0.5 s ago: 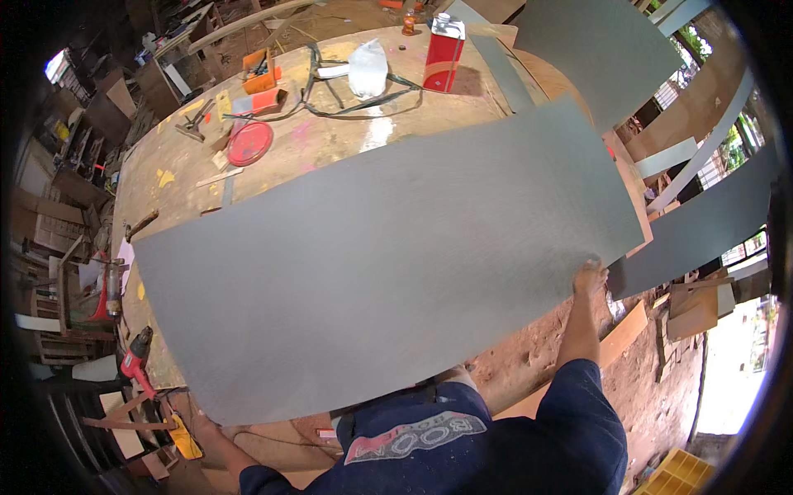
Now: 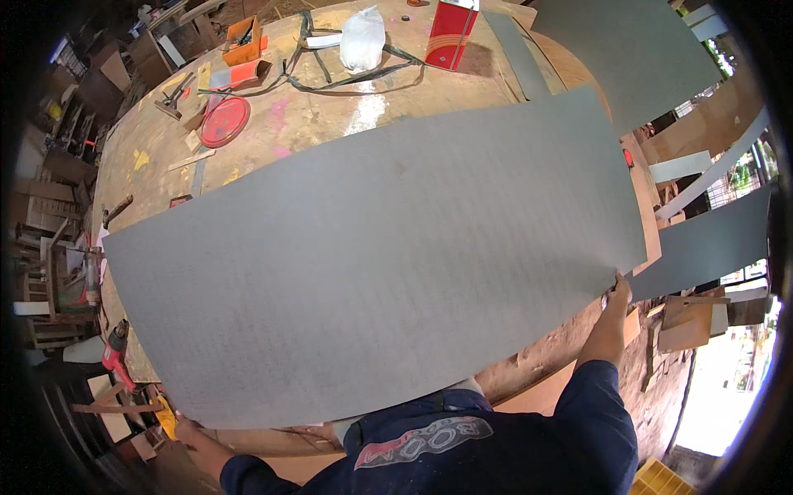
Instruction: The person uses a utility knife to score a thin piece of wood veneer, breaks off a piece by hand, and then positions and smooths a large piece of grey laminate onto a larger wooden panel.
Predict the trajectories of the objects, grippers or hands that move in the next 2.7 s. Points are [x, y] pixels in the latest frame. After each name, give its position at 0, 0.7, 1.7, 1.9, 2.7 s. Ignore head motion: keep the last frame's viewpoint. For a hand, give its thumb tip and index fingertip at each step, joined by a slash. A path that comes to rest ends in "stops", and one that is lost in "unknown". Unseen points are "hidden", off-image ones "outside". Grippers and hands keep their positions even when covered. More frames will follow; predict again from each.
large grey laminate sheet: [384, 262] [381, 268] [350, 272] [340, 275] [262, 286]
left hand: [174, 407]/[183, 426] [171, 410]/[183, 425] [173, 410]/[184, 425] [182, 411]/[195, 426] [199, 406]/[205, 417]
right hand: [620, 266]/[617, 267] [624, 267]/[619, 270] [622, 261]/[630, 256] [603, 231]/[612, 224] [183, 351]/[165, 327]

